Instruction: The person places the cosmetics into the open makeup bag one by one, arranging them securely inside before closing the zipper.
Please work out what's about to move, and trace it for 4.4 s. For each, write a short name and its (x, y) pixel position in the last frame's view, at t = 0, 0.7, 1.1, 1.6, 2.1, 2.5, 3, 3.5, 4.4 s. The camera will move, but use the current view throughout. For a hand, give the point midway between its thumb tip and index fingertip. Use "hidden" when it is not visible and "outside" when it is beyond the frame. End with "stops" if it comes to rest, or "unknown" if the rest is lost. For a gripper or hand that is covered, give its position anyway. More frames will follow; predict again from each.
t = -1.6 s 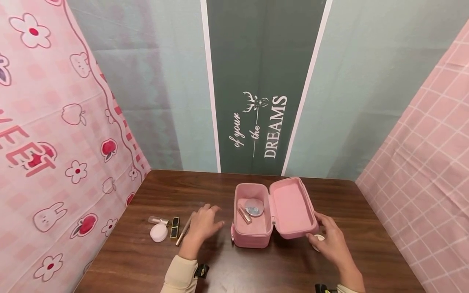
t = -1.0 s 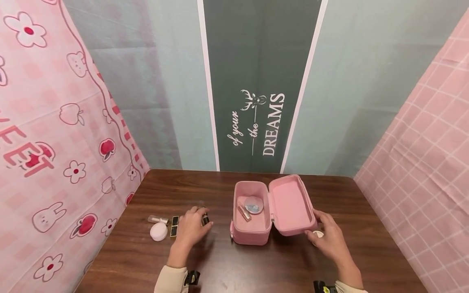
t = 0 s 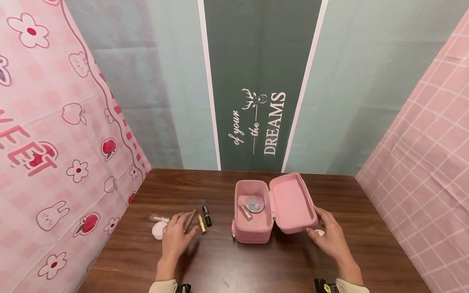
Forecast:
left hand: (196, 224) (179, 224) (171, 225) (164, 229) stops

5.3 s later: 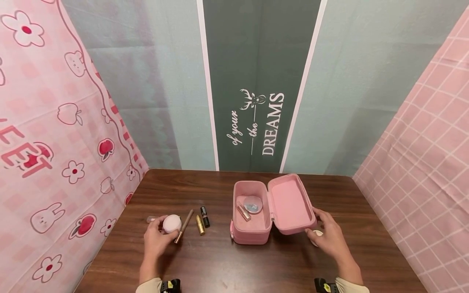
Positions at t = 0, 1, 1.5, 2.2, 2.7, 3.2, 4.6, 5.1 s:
round pale pink compact: (172, 224) (189, 220) (201, 216) (215, 212) (217, 210) (225, 205) (247, 200) (252, 201)
left hand: (175, 227) (193, 224) (205, 220) (219, 216) (221, 213) (230, 209) (252, 205) (257, 206)

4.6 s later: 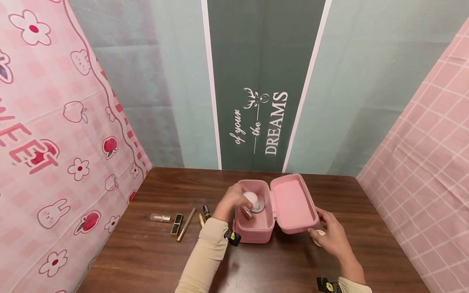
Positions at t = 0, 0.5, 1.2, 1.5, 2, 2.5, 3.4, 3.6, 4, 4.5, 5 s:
round pale pink compact: (250, 199) (255, 200) (259, 204) (260, 207) (257, 219) stops
left hand: (254, 204) (259, 205) (264, 208) (266, 210) (267, 211) (267, 212) (262, 218) (261, 217) (256, 217) (246, 216) (236, 215)

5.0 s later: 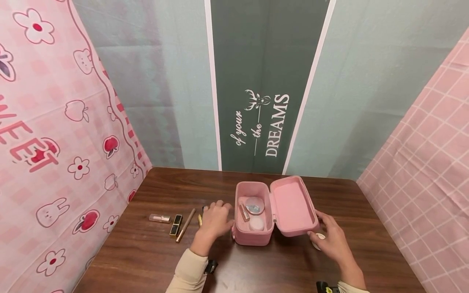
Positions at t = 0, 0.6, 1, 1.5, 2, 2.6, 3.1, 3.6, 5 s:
black lipstick tube: (206, 216) (206, 216) (206, 216) (206, 216) (209, 213) (211, 212) (209, 213) (206, 211) (214, 204)
left hand: (236, 216) (226, 219) (221, 216) (216, 215) (215, 215) (213, 212) (213, 212) (210, 209) (218, 204)

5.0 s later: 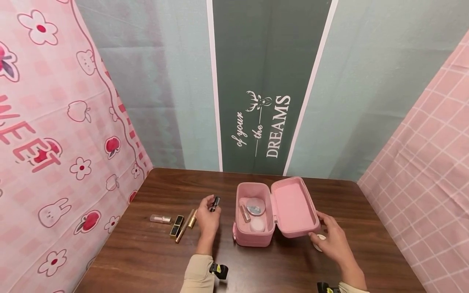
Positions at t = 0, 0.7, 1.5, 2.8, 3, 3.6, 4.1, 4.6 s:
black lipstick tube: (215, 204) (223, 198) (235, 193) (239, 217) (240, 221) stops
left hand: (219, 204) (227, 198) (238, 193) (244, 193) (244, 193) (248, 194) (244, 204) (233, 207)

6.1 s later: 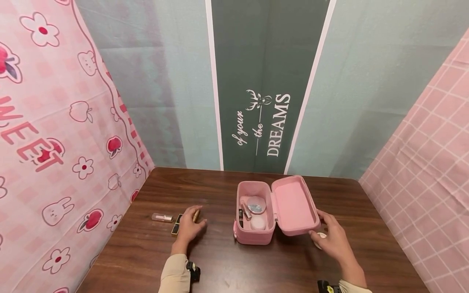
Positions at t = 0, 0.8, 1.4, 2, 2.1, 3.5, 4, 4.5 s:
gold lipstick tube: (196, 216) (199, 215) (197, 215) (196, 209) (196, 209) (212, 200) (217, 198) (224, 195)
left hand: (207, 216) (205, 215) (203, 215) (199, 205) (200, 205) (218, 199) (222, 196) (229, 192)

